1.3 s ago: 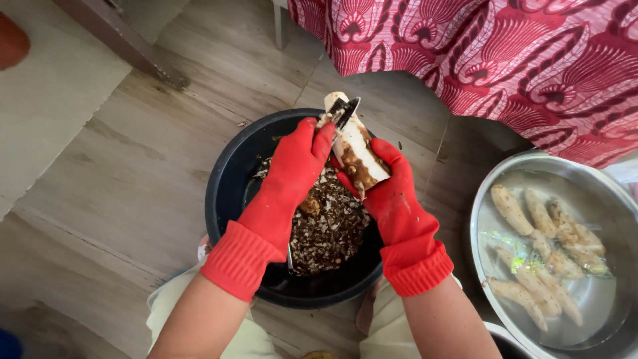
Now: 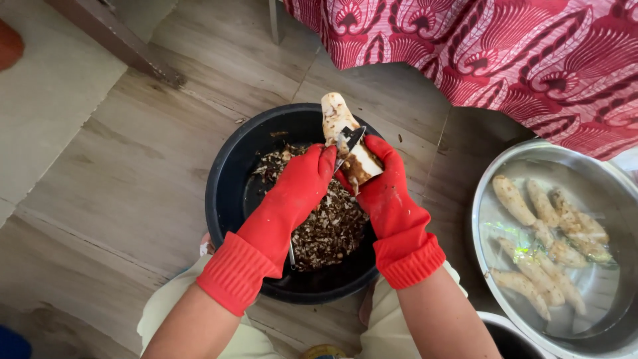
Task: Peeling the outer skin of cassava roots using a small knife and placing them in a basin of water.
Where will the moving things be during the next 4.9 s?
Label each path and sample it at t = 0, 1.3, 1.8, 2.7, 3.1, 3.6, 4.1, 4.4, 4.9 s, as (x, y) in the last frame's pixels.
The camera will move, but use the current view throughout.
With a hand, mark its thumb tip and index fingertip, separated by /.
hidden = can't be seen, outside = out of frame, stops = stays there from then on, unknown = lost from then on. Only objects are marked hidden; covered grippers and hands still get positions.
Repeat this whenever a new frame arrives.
partly peeled cassava root: (350, 139) (353, 113) (344, 120) (347, 126) (349, 132) (355, 123) (350, 133) (359, 133) (366, 127)
small dark-bladed peeler knife: (348, 146) (342, 132) (346, 124) (333, 122) (352, 156) (340, 123) (348, 122) (365, 178) (357, 151)
left hand: (333, 150)/(328, 154) (328, 135)/(337, 148) (324, 125)/(321, 132) (320, 127)/(327, 142) (345, 159)/(339, 163) (326, 130)/(335, 143) (330, 125)/(335, 148) (346, 174)/(343, 175) (340, 147)/(347, 155)
right hand: (362, 141)/(360, 140) (376, 138)/(358, 121) (371, 127)/(354, 127) (370, 126)/(346, 137) (372, 129)/(354, 141) (387, 128)/(352, 134) (373, 129)/(343, 150) (374, 121)/(351, 143) (395, 129)/(367, 140)

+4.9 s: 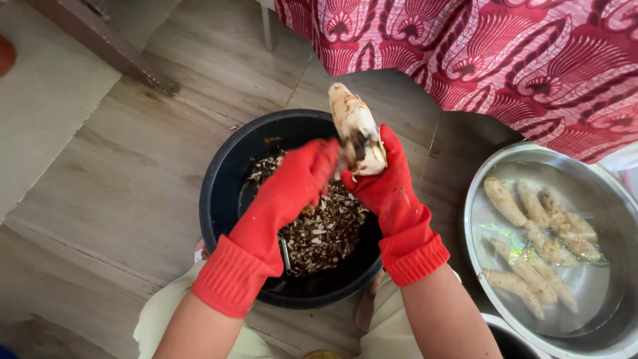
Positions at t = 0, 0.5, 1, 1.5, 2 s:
small dark-bladed peeler knife: (350, 153) (353, 167) (345, 139) (374, 208) (347, 145)
left hand: (333, 149)/(340, 157) (334, 164)/(331, 168) (331, 139)/(335, 152) (350, 194)/(352, 195) (334, 146)/(325, 149)
right hand: (386, 131)/(359, 142) (371, 133)/(347, 148) (384, 129)/(349, 147) (372, 134)/(336, 144) (384, 141)/(358, 146)

